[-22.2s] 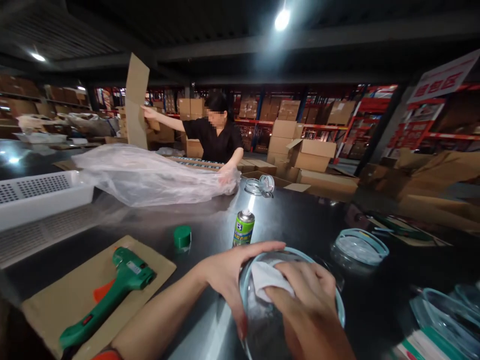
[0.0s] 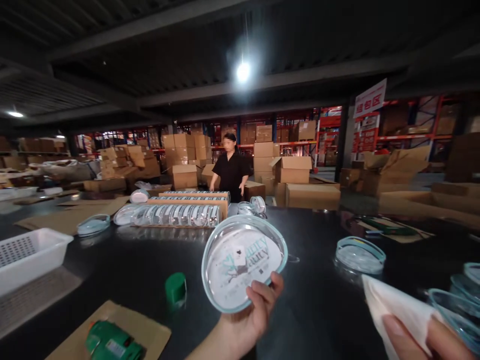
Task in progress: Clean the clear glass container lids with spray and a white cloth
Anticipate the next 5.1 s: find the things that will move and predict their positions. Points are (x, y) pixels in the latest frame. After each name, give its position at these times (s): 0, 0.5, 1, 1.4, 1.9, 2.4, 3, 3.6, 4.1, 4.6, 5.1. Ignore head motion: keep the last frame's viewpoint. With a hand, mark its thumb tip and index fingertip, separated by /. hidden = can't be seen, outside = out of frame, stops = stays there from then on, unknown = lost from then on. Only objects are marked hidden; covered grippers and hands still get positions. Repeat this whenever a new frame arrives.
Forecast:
clear oval container with light blue rim and white logo panel: (244, 263) outside outside outside outside outside outside outside outside outside outside
white cloth: hidden (381, 328) outside outside outside outside outside outside outside outside outside
left hand: (257, 273)/(266, 262) outside unknown

